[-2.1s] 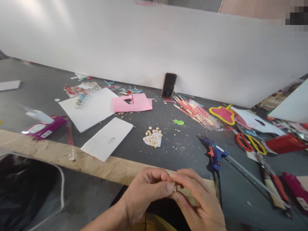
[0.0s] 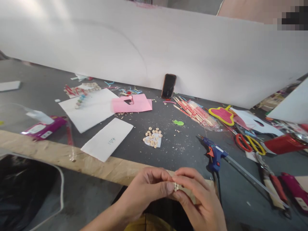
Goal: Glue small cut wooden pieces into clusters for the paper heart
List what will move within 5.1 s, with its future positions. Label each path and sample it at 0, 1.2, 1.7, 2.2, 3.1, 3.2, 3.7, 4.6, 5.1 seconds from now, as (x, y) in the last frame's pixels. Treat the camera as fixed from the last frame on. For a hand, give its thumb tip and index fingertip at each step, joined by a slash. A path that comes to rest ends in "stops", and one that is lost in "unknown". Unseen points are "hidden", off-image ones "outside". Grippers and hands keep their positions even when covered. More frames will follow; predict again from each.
small wooden flower cluster: (176, 187) (173, 183) (173, 183) (172, 183) (175, 187) (175, 187) (174, 186) (171, 180) (171, 155)
left hand: (177, 184)/(177, 189) (177, 181)/(183, 189) (175, 181)/(179, 186) (176, 187)/(174, 185) (175, 183)/(175, 187) (175, 183)/(174, 187) (174, 182)/(171, 188) (175, 181)/(172, 185) (158, 165)/(162, 158)
right hand: (178, 188)/(173, 179) (178, 186)/(172, 179) (176, 186)/(171, 177) (178, 189)/(170, 179) (175, 188)/(172, 180) (175, 189)/(172, 180) (175, 188)/(172, 182) (175, 185)/(170, 178) (172, 157)/(169, 153)

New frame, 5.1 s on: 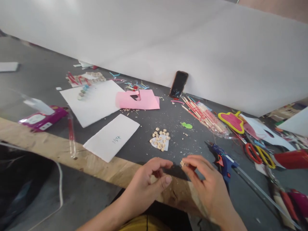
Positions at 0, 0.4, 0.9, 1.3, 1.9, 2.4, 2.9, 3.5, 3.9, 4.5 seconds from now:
small wooden flower cluster: (182, 164) (170, 141) stops
left hand: (171, 175)/(173, 167) (145, 157)/(149, 149) (139, 161)/(143, 154) (143, 174)/(149, 160) (141, 175)/(142, 143) (138, 156)/(135, 132) (88, 128)/(64, 92) (147, 139)/(149, 121) (144, 123)/(149, 113) (144, 157)/(150, 148)
right hand: (185, 166)/(182, 162) (171, 141)/(168, 140) (174, 143)/(171, 137) (209, 165)/(202, 157) outside (262, 224)/(251, 207) (148, 207)/(150, 173) (170, 195)/(169, 164) (178, 171)/(175, 153) (179, 152)/(176, 139)

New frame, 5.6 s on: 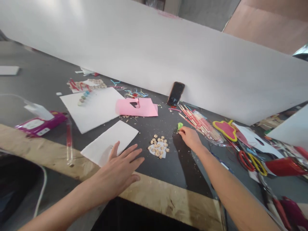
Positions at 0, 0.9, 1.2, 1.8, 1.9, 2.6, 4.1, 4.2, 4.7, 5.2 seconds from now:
white paper heart: (158, 150) (158, 150) (159, 148) (159, 149) (159, 148) (169, 162) (164, 161) (164, 162) (162, 163) (167, 153)
small green plastic piece: (180, 126) (173, 121) stops
left hand: (140, 173)/(144, 161) (152, 174)/(155, 157) (151, 173)/(155, 157) (151, 170)/(156, 158) (152, 171)/(157, 159) (156, 164)/(159, 160) (148, 168)/(157, 166) (149, 168)/(157, 166) (146, 163)/(154, 164) (159, 165)/(162, 162)
right hand: (178, 133)/(179, 129) (166, 158)/(164, 157) (166, 156)/(166, 158) (167, 155)/(167, 158) (169, 155)/(168, 158) (177, 168)/(175, 166) (173, 162)/(171, 148) (171, 168)/(167, 152) (166, 170)/(162, 152) (176, 164)/(172, 147)

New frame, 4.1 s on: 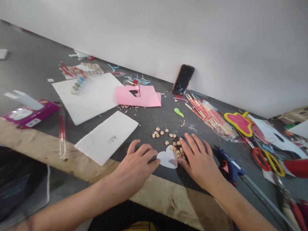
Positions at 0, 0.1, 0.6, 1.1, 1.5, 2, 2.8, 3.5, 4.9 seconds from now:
white paper heart: (167, 158) (167, 159) (165, 160) (171, 149) (167, 166) (166, 163) (171, 155) (172, 150) (170, 153)
small wooden flower cluster: hidden hidden hidden hidden hidden hidden (206, 150) (177, 146) hidden
left hand: (149, 165)/(159, 163) (150, 165)/(159, 163) (147, 160)/(156, 161) (161, 162)/(164, 158) (158, 175)/(159, 170) (156, 174)/(157, 170) (167, 163)/(168, 158) (172, 147)/(175, 148) (164, 165)/(164, 161)
right hand: (177, 159)/(176, 143) (174, 166)/(171, 148) (169, 167)/(165, 148) (180, 160)/(176, 142) (165, 157)/(156, 143) (177, 155)/(175, 138) (208, 153)/(203, 149) (181, 148)/(177, 144) (172, 130)/(170, 125)

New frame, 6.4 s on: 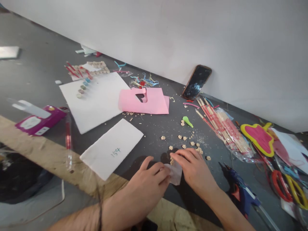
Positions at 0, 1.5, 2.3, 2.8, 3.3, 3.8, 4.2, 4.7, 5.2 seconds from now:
left hand: (167, 184)/(168, 180) (170, 184)/(171, 177) (170, 183)/(170, 178) (170, 184)/(170, 177) (169, 183)/(169, 178) (170, 183)/(170, 176) (170, 182)/(169, 177) (171, 180)/(170, 174) (170, 175)/(173, 168)
right hand: (180, 160)/(171, 156) (175, 163)/(171, 162) (177, 159)/(173, 159) (177, 162)/(171, 159) (174, 162)/(171, 161) (174, 162)/(170, 161) (177, 158)/(173, 158) (176, 159)/(172, 158) (179, 157)/(173, 154)

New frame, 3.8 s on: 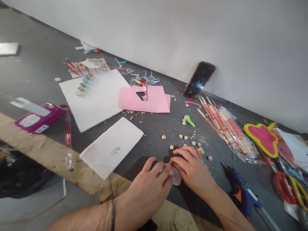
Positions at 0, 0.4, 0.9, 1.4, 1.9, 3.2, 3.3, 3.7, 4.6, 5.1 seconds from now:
small wooden flower cluster: (171, 147) (171, 147) (171, 147) (171, 147) (171, 147) (178, 157) stops
small wooden flower cluster: (185, 145) (185, 145) (185, 145) (185, 145) (185, 145) (185, 145) (185, 147) (184, 154) hidden hidden
left hand: (171, 184)/(170, 176) (171, 183)/(170, 177) (172, 180)/(171, 174) (171, 175)/(174, 168) (169, 178)/(173, 168) (168, 175)/(173, 169) (169, 175)/(173, 169) (168, 180)/(172, 171) (167, 179)/(173, 169) (170, 178)/(173, 168)
right hand: (175, 162)/(171, 160) (178, 158)/(174, 158) (177, 159)/(172, 157) (180, 157)/(174, 154) (174, 149)/(169, 147) (187, 154)/(183, 149) (188, 150)/(185, 145) (187, 154)/(183, 151) (182, 157)/(178, 154) (181, 157)/(178, 155)

